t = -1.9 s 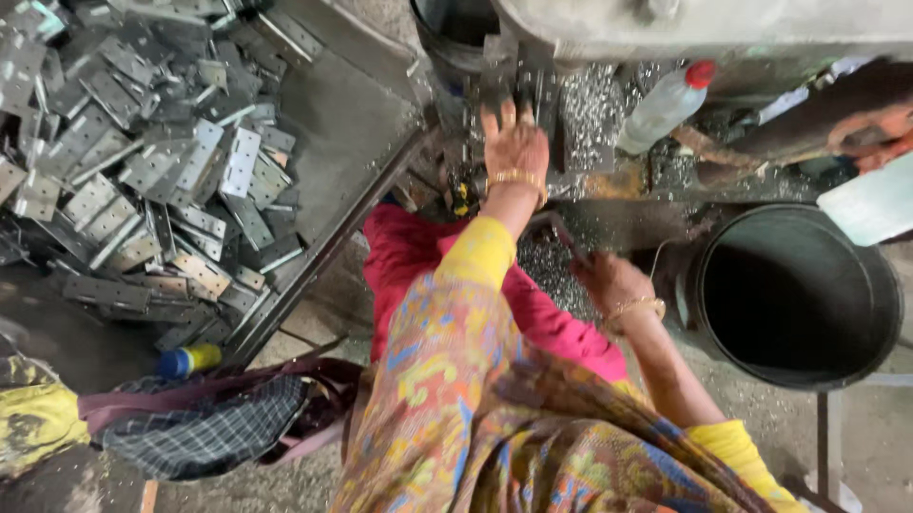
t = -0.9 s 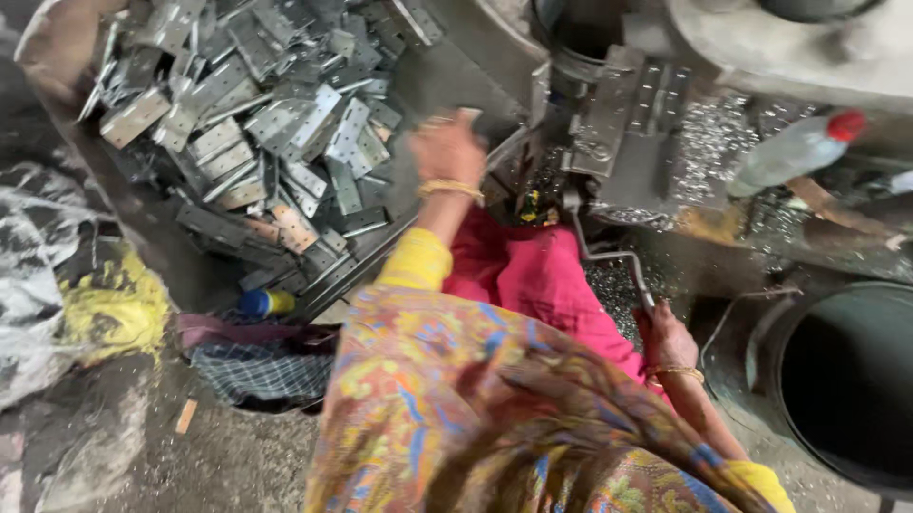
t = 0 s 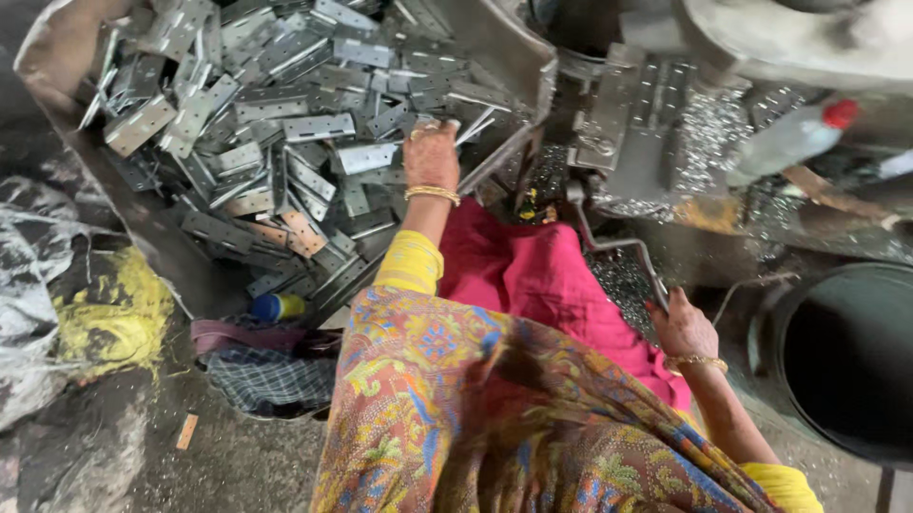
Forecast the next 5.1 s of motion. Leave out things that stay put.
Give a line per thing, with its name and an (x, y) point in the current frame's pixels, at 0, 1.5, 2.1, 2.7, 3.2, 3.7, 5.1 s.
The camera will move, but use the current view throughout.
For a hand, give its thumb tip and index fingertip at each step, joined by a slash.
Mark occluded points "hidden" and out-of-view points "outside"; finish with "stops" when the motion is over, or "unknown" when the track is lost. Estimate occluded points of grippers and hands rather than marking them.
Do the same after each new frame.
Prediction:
bent metal lever handle: (642, 254) (675, 299) (653, 272) (647, 268) (645, 267) (661, 271) (635, 269)
steel hinge: hidden (681, 229) (644, 167) (662, 140) (654, 128) (661, 161) (647, 138)
left hand: (448, 138)/(450, 127) (647, 214)/(641, 194) (638, 197)/(628, 179) (642, 185)/(639, 157) (634, 163)/(633, 143) (638, 210)/(629, 170) (632, 173)/(631, 147)
right hand: (648, 305)/(670, 304) (701, 250)/(710, 219) (658, 309)/(677, 307) (640, 311)/(659, 311) (649, 314)/(669, 317) (665, 306)/(691, 297) (641, 319)/(660, 307)

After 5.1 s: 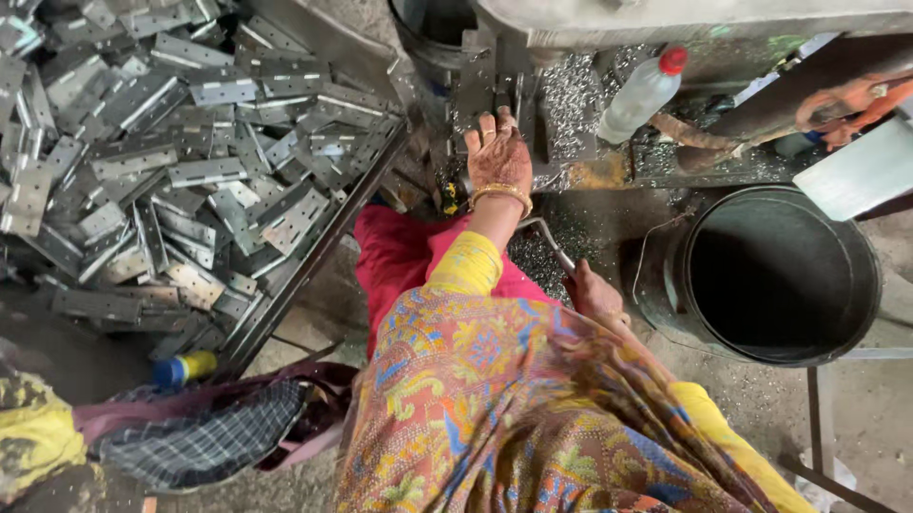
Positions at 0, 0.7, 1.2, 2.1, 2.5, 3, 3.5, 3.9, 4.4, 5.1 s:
bent metal lever handle: (549, 235) (550, 237) (554, 238) (551, 229) (572, 225) (564, 231) (560, 237) (561, 238) (558, 238) (568, 227)
steel hinge: (514, 108) (505, 93) (526, 75) (526, 75) (526, 75) hidden hidden hidden hidden hidden
steel hinge: hidden hidden hidden (477, 129) (526, 136) (529, 119) (530, 113) (531, 102) (522, 91) (534, 141)
left hand: (517, 145)/(512, 121) (513, 134)/(507, 117) (372, 117)/(366, 97) (465, 158)/(455, 131) (530, 154)/(521, 131) (528, 158)/(523, 142) (527, 141)/(521, 114) (527, 139)/(527, 113) (519, 128)/(519, 105) (525, 175)/(526, 167)
right hand: (567, 280)/(582, 266) (573, 286)/(588, 273) (575, 286)/(591, 277) (569, 276)/(585, 270) (596, 259)/(611, 245) (581, 269)/(598, 264) (573, 279)/(590, 271) (575, 281)/(593, 269) (581, 283)/(598, 270) (583, 247)/(600, 232)

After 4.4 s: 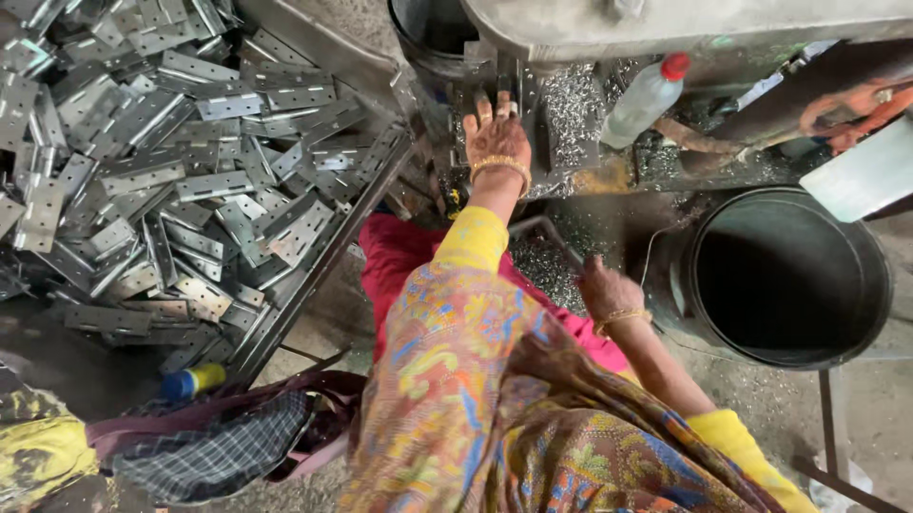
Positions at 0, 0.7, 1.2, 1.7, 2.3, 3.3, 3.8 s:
steel hinge: (512, 91) (527, 140) (516, 128) (510, 105) (510, 87) (517, 81) (517, 81)
left hand: (511, 127)/(510, 105) (518, 174)/(519, 166) (516, 161)/(510, 153) (509, 149)/(505, 136) (511, 143)/(504, 133) (385, 155)/(367, 116) (428, 171)/(409, 155)
right hand: (578, 280)/(595, 266) (578, 244)/(594, 228) (572, 285)/(588, 278) (573, 267)/(589, 260) (573, 276)/(589, 263) (570, 284)/(587, 275) (544, 259)/(565, 221)

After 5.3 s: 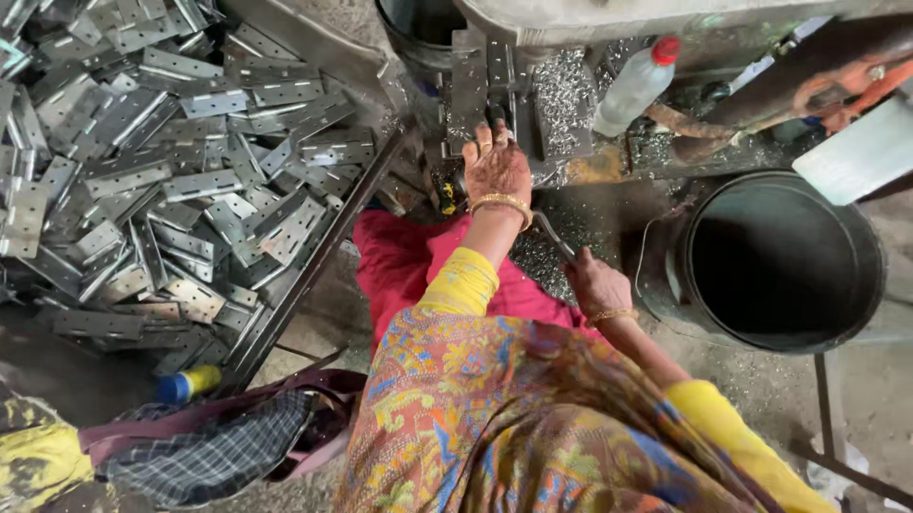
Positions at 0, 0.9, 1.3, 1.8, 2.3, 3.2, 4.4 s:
steel hinge: (508, 125) (503, 106) (502, 93) (499, 82) (508, 121) (499, 114) (493, 92)
left hand: (502, 150)/(495, 132) (506, 152)/(505, 141) (504, 129)/(500, 111) (496, 121)/(494, 101) (525, 166)/(497, 138) (512, 146)/(498, 135) (499, 121)/(491, 97)

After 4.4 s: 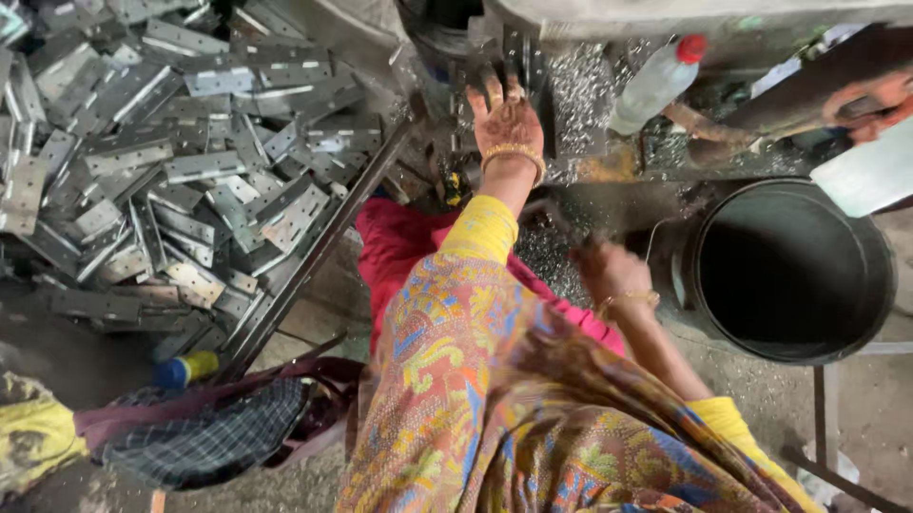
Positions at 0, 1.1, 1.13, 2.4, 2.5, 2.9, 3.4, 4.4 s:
steel hinge: (514, 78) (543, 59) (543, 59) hidden hidden hidden hidden hidden
steel hinge: hidden hidden hidden (541, 97) (533, 92) (536, 77) (539, 62) (556, 139)
steel hinge: (330, 98) (339, 77) (344, 80) (338, 73) stops
left hand: (517, 108)/(511, 83) (368, 118)/(375, 100) (389, 117)/(395, 98) (527, 139)/(524, 124) (526, 134)/(522, 128) (522, 123)/(518, 107) (520, 109)/(518, 88) (529, 164)/(522, 153)
right hand: (577, 268)/(595, 266) (580, 270)/(596, 265) (579, 270)/(595, 265) (572, 261)/(592, 260) (578, 262)/(601, 264) (576, 264)/(599, 269) (571, 260)/(591, 266) (581, 242)/(601, 232)

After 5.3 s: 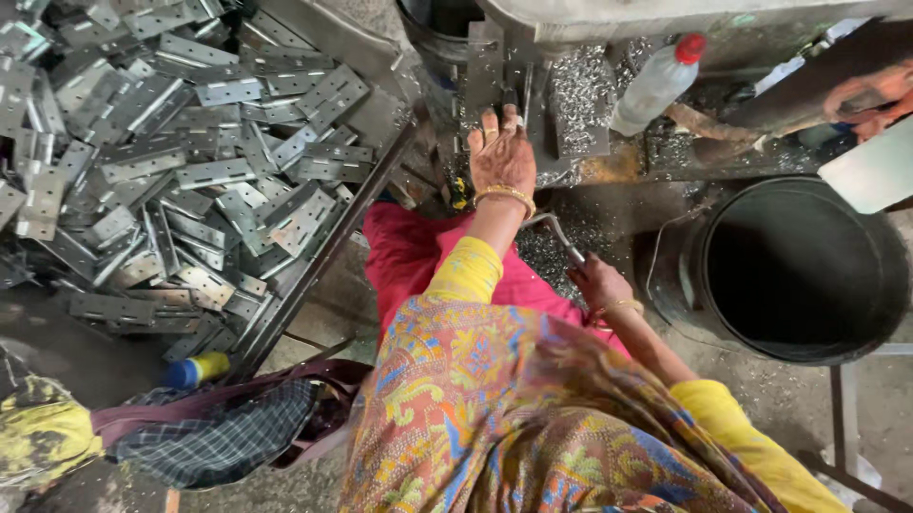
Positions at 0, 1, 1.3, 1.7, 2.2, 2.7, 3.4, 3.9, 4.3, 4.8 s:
bent metal lever handle: (559, 232) (546, 202) (554, 242) (553, 229) (553, 227) (566, 233) (549, 218) (557, 234) (551, 223) (548, 223)
steel hinge: (521, 103) (505, 41) (505, 41) (505, 41) (505, 41) hidden hidden hidden hidden hidden
steel hinge: hidden hidden hidden (348, 126) (419, 148) (521, 153) (506, 108) (511, 113) (506, 104) (508, 86)
left hand: (516, 136)/(510, 117) (434, 138)/(422, 114) (326, 143)/(318, 134) (337, 127)/(337, 129) (402, 164)/(395, 146) (529, 214)/(516, 169) (504, 153)/(500, 140) (509, 132)/(502, 117) (508, 137)/(504, 127) (506, 134)/(504, 113)
right hand: (565, 268)/(584, 259) (570, 255)/(589, 245) (579, 287)/(594, 283) (575, 278)/(593, 277) (573, 271)/(592, 261) (574, 261)/(598, 242) (563, 260)/(579, 261) (579, 256)/(586, 262) (572, 267)/(581, 257) (563, 261)/(581, 258)

